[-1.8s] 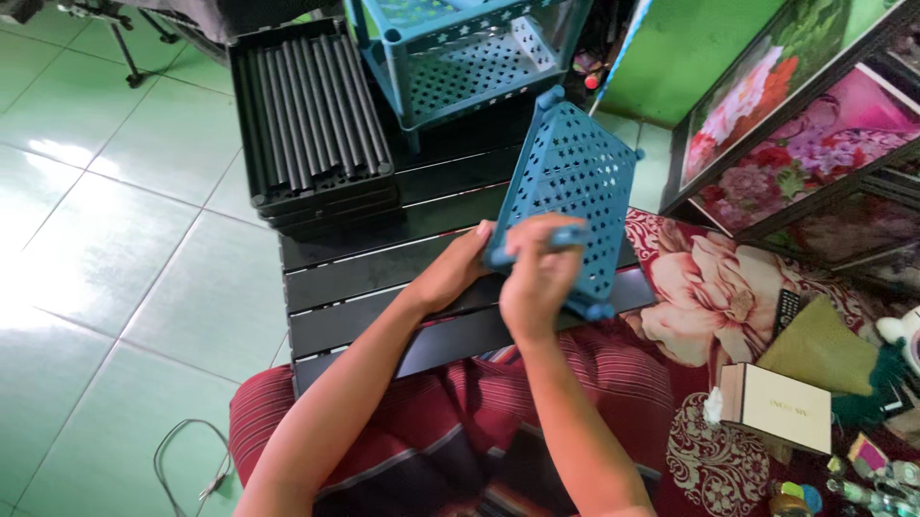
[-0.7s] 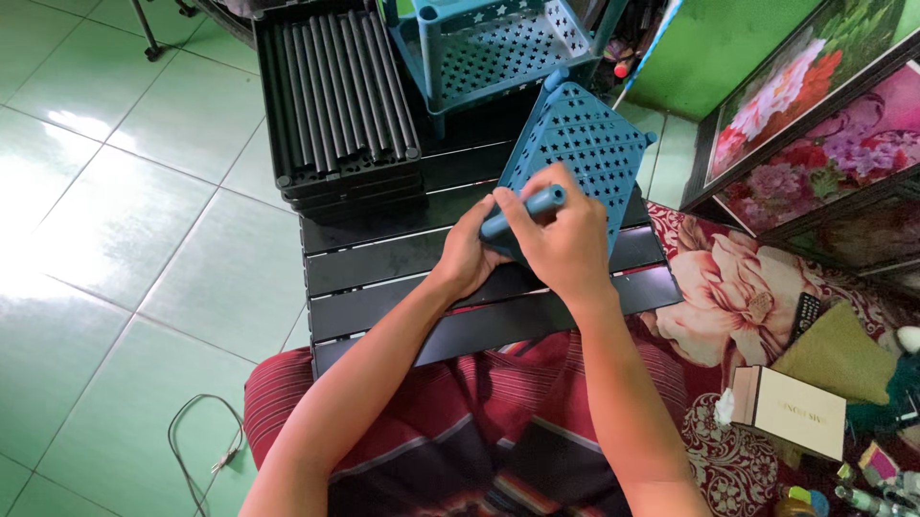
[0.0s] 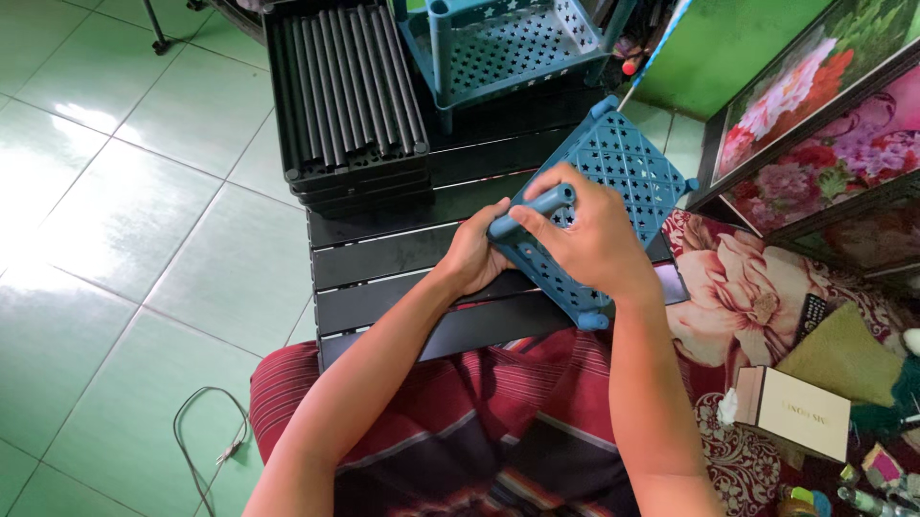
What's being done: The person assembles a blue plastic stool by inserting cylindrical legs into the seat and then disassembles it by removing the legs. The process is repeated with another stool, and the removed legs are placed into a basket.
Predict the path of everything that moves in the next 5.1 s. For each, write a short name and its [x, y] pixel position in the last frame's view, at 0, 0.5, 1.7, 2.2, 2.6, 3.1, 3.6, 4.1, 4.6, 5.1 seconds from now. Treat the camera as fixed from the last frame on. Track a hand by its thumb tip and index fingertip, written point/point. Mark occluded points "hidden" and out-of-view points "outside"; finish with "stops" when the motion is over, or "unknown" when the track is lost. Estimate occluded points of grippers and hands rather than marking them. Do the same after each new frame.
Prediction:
blue perforated plastic tray: [604, 201] [599, 200] [559, 202] [561, 184] [566, 184] [579, 188] [599, 174] [592, 181] [597, 196] [142, 97]
blue cylindrical plastic leg: [530, 211] [527, 213] outside outside stops
left hand: [503, 200]/[537, 211] [501, 200]/[536, 211] [476, 198]/[507, 210] [460, 187]/[487, 190] [459, 182]/[487, 192] [457, 171]/[480, 170] [456, 173]/[483, 197] [466, 181]/[486, 182] [524, 240]/[527, 202] [149, 220]/[95, 118]
right hand: [513, 216]/[532, 190] [515, 219]/[533, 197] outside [679, 70]/[681, 50] [671, 153]/[672, 143] [709, 158]/[694, 160] [768, 171]/[732, 133] [700, 156]/[675, 144] [686, 147]/[656, 140] [654, 150]/[625, 143]

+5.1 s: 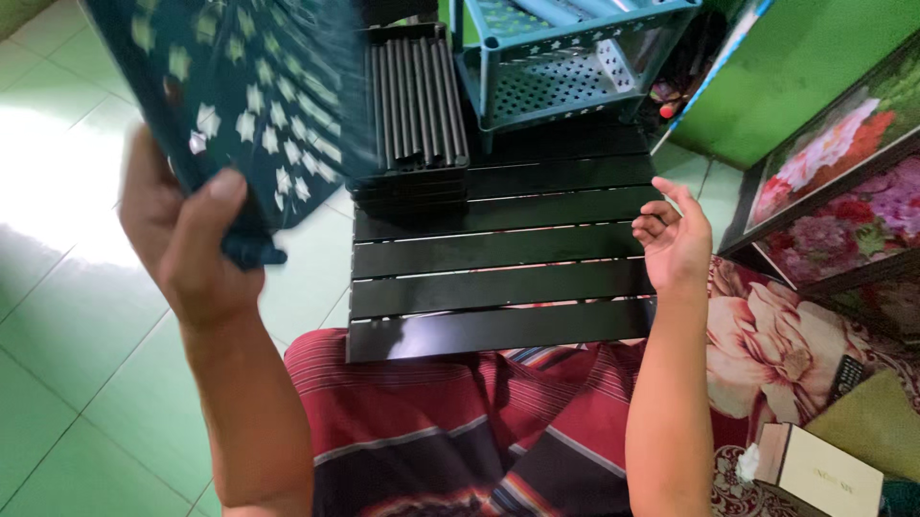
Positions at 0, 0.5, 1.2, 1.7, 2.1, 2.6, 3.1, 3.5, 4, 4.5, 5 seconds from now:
blue perforated plastic tray: [244, 101] [345, 75] [391, 91] [387, 84] stops
blue two-tier plastic rack: [563, 50] [563, 50] [563, 50] [563, 50] [560, 42] [587, 72] [598, 134] [610, 136] [599, 137] stops
blue cylindrical plastic leg: [630, 1] [630, 1] [630, 1] [630, 1] [630, 1] [630, 1] [630, 1] [703, 132] [617, 86] [341, 43] [377, 101]
blue cylindrical plastic leg: [589, 5] [589, 5] [589, 5] [589, 5] [589, 5] [589, 5] [589, 5] [589, 5] [589, 5] [589, 5] [601, 116]
left hand: [237, 200]/[208, 114] [419, 134]/[404, 75] [476, 130]/[453, 96] [574, 102]/[541, 59] [555, 150]/[539, 102] [560, 153]/[558, 140] [546, 194]/[537, 191] [541, 214]/[536, 186] [570, 169]/[535, 96] [361, 89]/[331, 94] [382, 97]/[370, 105]
right hand: [687, 191]/[659, 182] [675, 192]/[654, 183] [669, 196]/[652, 189] [677, 196]/[657, 190] [680, 195]/[663, 189] [698, 193]/[684, 189] [805, 191]/[782, 182] [675, 153]/[723, 166] [629, 127]/[635, 97] [625, 105]/[633, 88] [611, 144]/[641, 138]

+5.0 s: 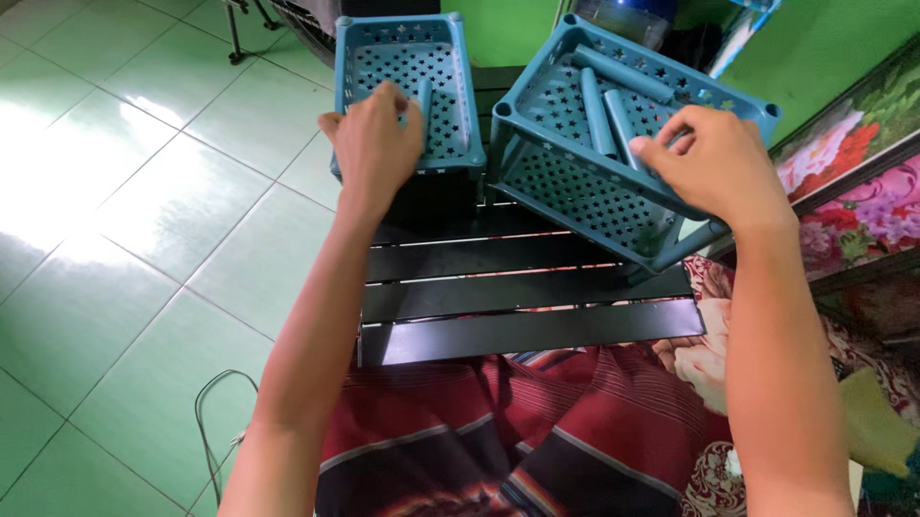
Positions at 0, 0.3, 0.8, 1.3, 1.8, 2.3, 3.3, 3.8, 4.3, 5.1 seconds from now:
blue cylindrical plastic leg: [622, 129] [650, 112] [528, 108] [429, 107] [442, 99] stops
blue cylindrical plastic leg: [595, 111] [595, 111] [595, 111] [595, 111] [590, 105] [555, 86] [481, 95] [451, 98] stops
blue cylindrical plastic leg: [625, 75] [625, 75] [625, 75] [625, 75] [625, 75] [625, 75] [633, 76] [630, 81] [484, 85] [406, 81]
left hand: [415, 104]/[402, 112] [436, 103]/[425, 108] [551, 131]/[542, 119] [429, 82]/[409, 87] [496, 102]/[485, 108] [546, 121]/[556, 105] [494, 68]/[484, 85] [533, 87]/[527, 96] [462, 87]/[450, 86] [475, 159]/[462, 167]
right hand: [636, 156]/[664, 151] [649, 134]/[664, 140] [561, 140]/[547, 137] [646, 128]/[649, 126] [587, 137]/[618, 140] [588, 120]/[566, 121] [664, 91]/[677, 78] [650, 128]/[656, 110] [623, 146]/[608, 117] [861, 142]/[843, 155]

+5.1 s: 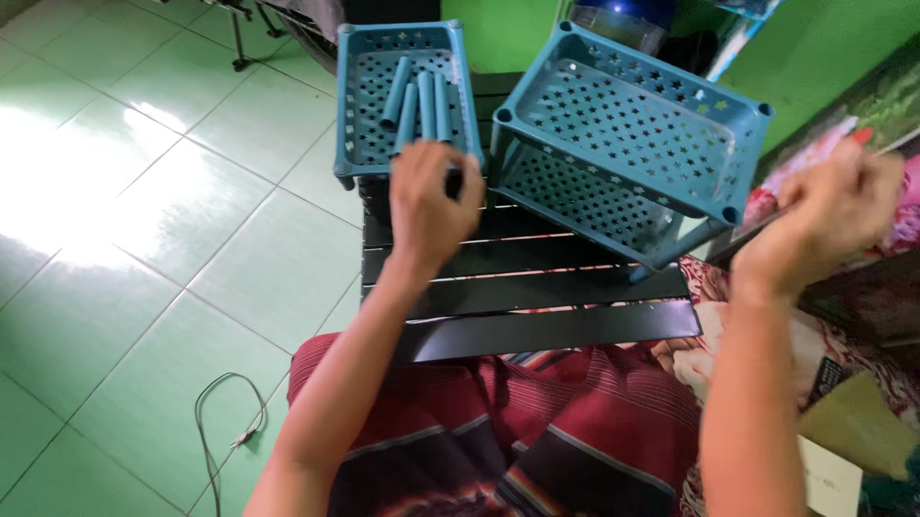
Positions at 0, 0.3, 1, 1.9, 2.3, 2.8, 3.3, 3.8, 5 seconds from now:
blue two-tier plastic rack: [621, 148] [621, 148] [609, 143] [607, 134] [610, 137] [629, 120] [653, 128] [652, 135] [644, 147]
left hand: [471, 161]/[459, 169] [593, 269]/[603, 236] [581, 276]/[592, 216] [572, 260]/[583, 226] [575, 265]/[582, 219] [580, 246]/[582, 206] [614, 258]/[620, 216] [610, 252]/[603, 218] [540, 202]/[514, 160]
right hand: [836, 142]/[820, 154] [678, 230]/[688, 219] [577, 220]/[576, 236] [555, 205]/[569, 232] [545, 218]/[572, 237] [572, 176]/[585, 197] [691, 155]/[690, 192] [695, 152]/[693, 202] [674, 196]/[673, 213]

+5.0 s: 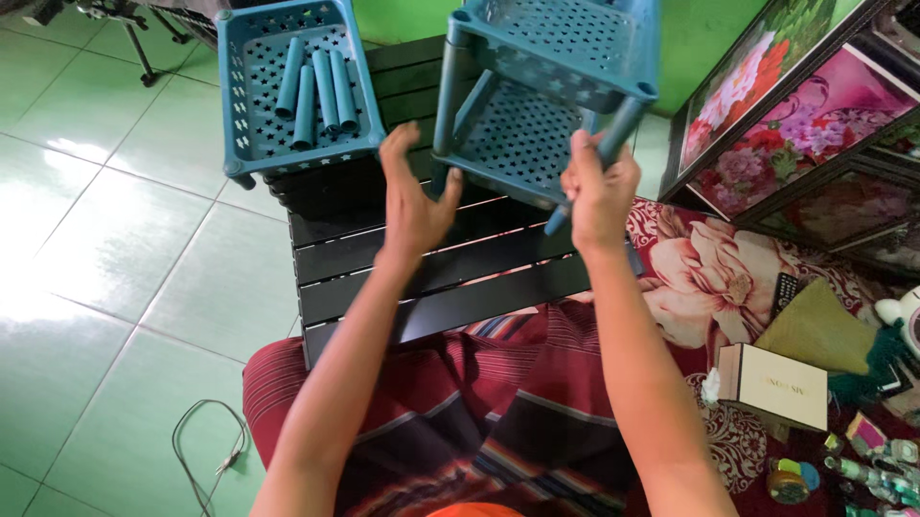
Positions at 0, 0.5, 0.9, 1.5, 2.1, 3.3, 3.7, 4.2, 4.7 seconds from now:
blue two-tier plastic rack: [546, 93] [539, 90] [548, 87] [546, 97] [579, 105] [592, 120] [589, 114] [566, 109] [558, 110]
left hand: [453, 170]/[413, 130] [488, 201]/[493, 190] [492, 182]/[481, 174] [496, 185]/[475, 169] [487, 184]/[491, 179] [447, 172]/[480, 182] [413, 171]/[471, 161] [516, 197]/[492, 156] [495, 188]/[482, 160]
right hand: [580, 138]/[584, 156] [528, 154]/[530, 174] [500, 141]/[505, 178] [520, 143]/[519, 181] [478, 164]/[502, 196] [699, 161]/[702, 168] [654, 170]/[660, 179] [537, 175]/[540, 194] [508, 161]/[504, 202]

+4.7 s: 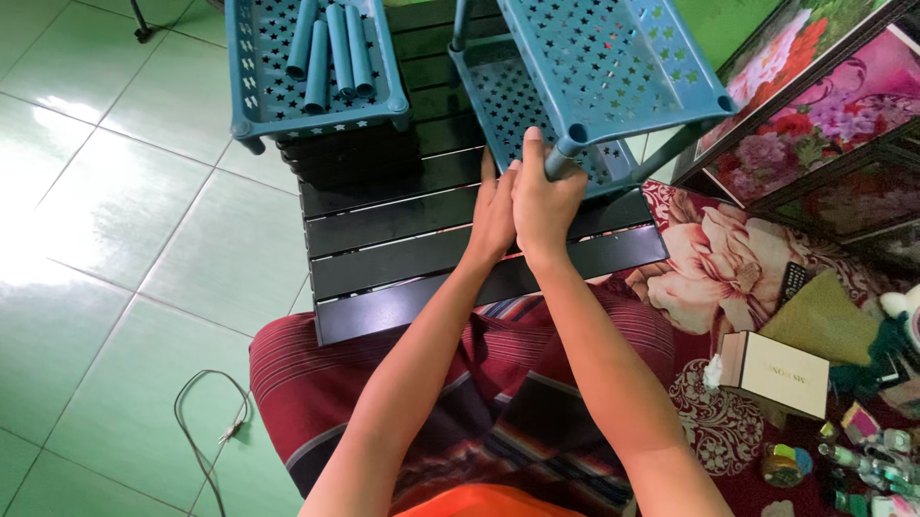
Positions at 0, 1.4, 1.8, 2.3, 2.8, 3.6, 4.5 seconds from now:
blue two-tier plastic rack: [589, 79] [596, 82] [608, 87] [600, 92] [571, 78] [547, 81] [549, 84]
left hand: [515, 162]/[501, 133] [510, 162]/[517, 146] [508, 166]/[519, 153] [504, 159]/[518, 149] [428, 147]/[486, 149] [542, 179]/[536, 166] [528, 175]/[535, 185]
right hand: [534, 133]/[527, 178] [513, 168]/[522, 166] [503, 142]/[527, 178] [653, 176]/[675, 173] [627, 122]/[630, 136] [582, 139]/[584, 156] [532, 149]/[550, 189]

